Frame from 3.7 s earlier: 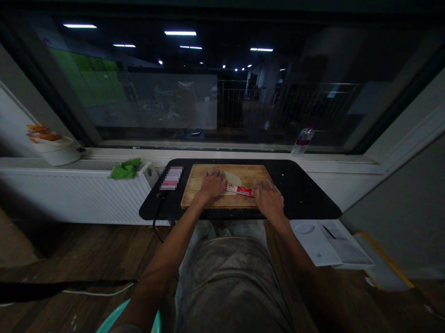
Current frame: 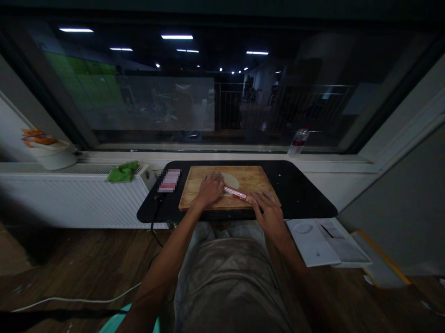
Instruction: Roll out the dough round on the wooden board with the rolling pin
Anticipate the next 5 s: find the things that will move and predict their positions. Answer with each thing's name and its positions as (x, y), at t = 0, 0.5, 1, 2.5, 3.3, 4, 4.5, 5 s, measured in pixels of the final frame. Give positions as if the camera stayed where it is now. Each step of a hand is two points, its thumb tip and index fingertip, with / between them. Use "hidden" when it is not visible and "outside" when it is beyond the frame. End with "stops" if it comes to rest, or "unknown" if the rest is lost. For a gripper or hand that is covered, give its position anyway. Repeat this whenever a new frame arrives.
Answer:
wooden rolling pin with red and white label: (239, 195) (237, 197) (236, 197) (234, 196) (220, 198) (220, 196) stops
left hand: (221, 182)/(224, 180) (218, 185)/(221, 183) (216, 188)/(220, 184) (213, 190)/(217, 182) (200, 184)/(203, 179) (206, 179)/(209, 174) (206, 178)/(211, 171) (209, 175)/(216, 168)
right hand: (253, 200)/(249, 193) (254, 202)/(247, 194) (254, 203)/(246, 198) (251, 195)/(243, 194) (229, 199)/(226, 195) (230, 198)/(225, 192) (229, 199)/(226, 192) (232, 195)/(229, 193)

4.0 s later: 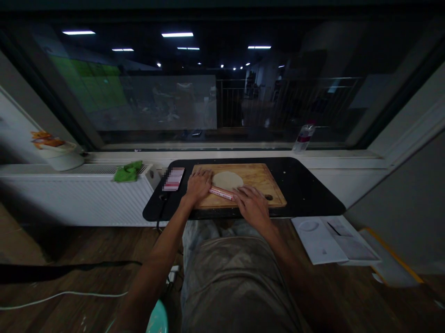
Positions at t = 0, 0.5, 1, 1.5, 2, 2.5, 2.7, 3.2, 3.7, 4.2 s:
wooden rolling pin with red and white label: (225, 194) (225, 194) (227, 191) (232, 189) (236, 186) (238, 182) (239, 180) (238, 178) (231, 176) (236, 163)
left hand: (210, 177)/(213, 172) (210, 176)/(215, 169) (213, 173)/(220, 166) (216, 166)/(218, 161) stops
right hand: (235, 196)/(229, 190) (234, 197)/(230, 190) (236, 193)/(234, 190) (242, 185)/(239, 187) (251, 183)/(247, 176) (256, 172)/(251, 170) (256, 168)/(252, 168) (252, 163)/(250, 165) (235, 177)/(234, 171) (241, 167)/(241, 160)

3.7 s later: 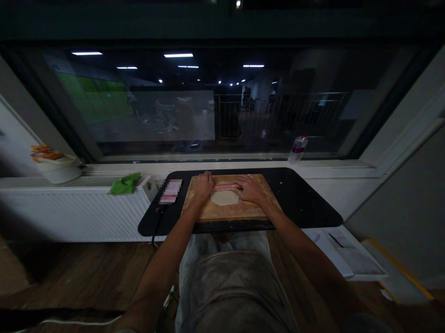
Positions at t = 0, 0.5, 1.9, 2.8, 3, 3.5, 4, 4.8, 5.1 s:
wooden rolling pin with red and white label: (228, 187) (232, 174) (234, 177) (232, 185) (233, 186) (233, 191) (233, 197) (232, 197) (232, 190)
left hand: (208, 173)/(210, 175) (205, 175)/(209, 174) (219, 176)/(221, 176) (217, 181)/(218, 180) (215, 183)/(217, 183) (215, 187)/(217, 187) (215, 195)/(217, 190) (216, 195)/(216, 191) (216, 184)/(217, 180)
right hand: (233, 188)/(231, 182) (238, 178)/(238, 171) (237, 180)/(236, 174) (239, 180)/(239, 175) (241, 182)/(242, 174) (246, 188)/(244, 189) (248, 194)/(247, 187) (247, 194)/(244, 188) (244, 184)/(242, 180)

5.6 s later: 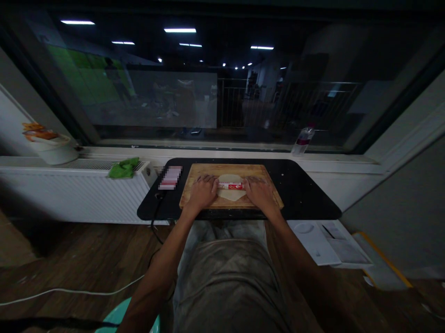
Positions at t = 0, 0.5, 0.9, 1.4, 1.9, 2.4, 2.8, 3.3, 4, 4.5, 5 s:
wooden rolling pin with red and white label: (233, 186) (232, 194) (232, 197) (232, 194) (233, 183) (232, 187) stops
left hand: (217, 179)/(217, 181) (213, 196)/(218, 189) (210, 198)/(218, 192) (207, 196)/(217, 189) (217, 176)/(216, 173) (216, 177)/(216, 179) stops
right hand: (245, 179)/(245, 180) (247, 196)/(246, 187) (250, 200)/(245, 192) (249, 194)/(244, 188) (245, 176)/(242, 176) (246, 180)/(246, 179) (248, 193)/(246, 185) (247, 191)/(246, 184) (247, 190)/(247, 185) (248, 186)/(248, 183) (249, 183)/(249, 186)

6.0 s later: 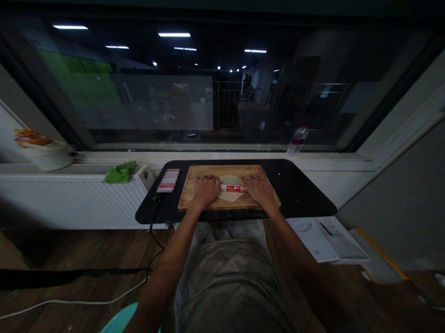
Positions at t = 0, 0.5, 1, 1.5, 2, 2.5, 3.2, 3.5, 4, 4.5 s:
wooden rolling pin with red and white label: (233, 188) (233, 185) (233, 186) (233, 192) (231, 195) (232, 191) (232, 197) stops

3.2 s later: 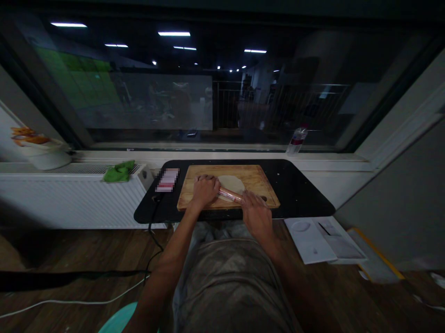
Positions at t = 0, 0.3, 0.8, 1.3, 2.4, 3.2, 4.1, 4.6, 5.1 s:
wooden rolling pin with red and white label: (232, 196) (232, 196) (231, 197) (230, 197) (225, 199) (222, 200) (220, 200) stops
right hand: (243, 200)/(240, 192) (243, 203)/(240, 193) (242, 207)/(238, 194) (242, 211)/(235, 196) (237, 215)/(226, 203) (230, 207)/(223, 202) (225, 206)/(218, 199) (223, 210)/(217, 200) (223, 212)/(216, 199)

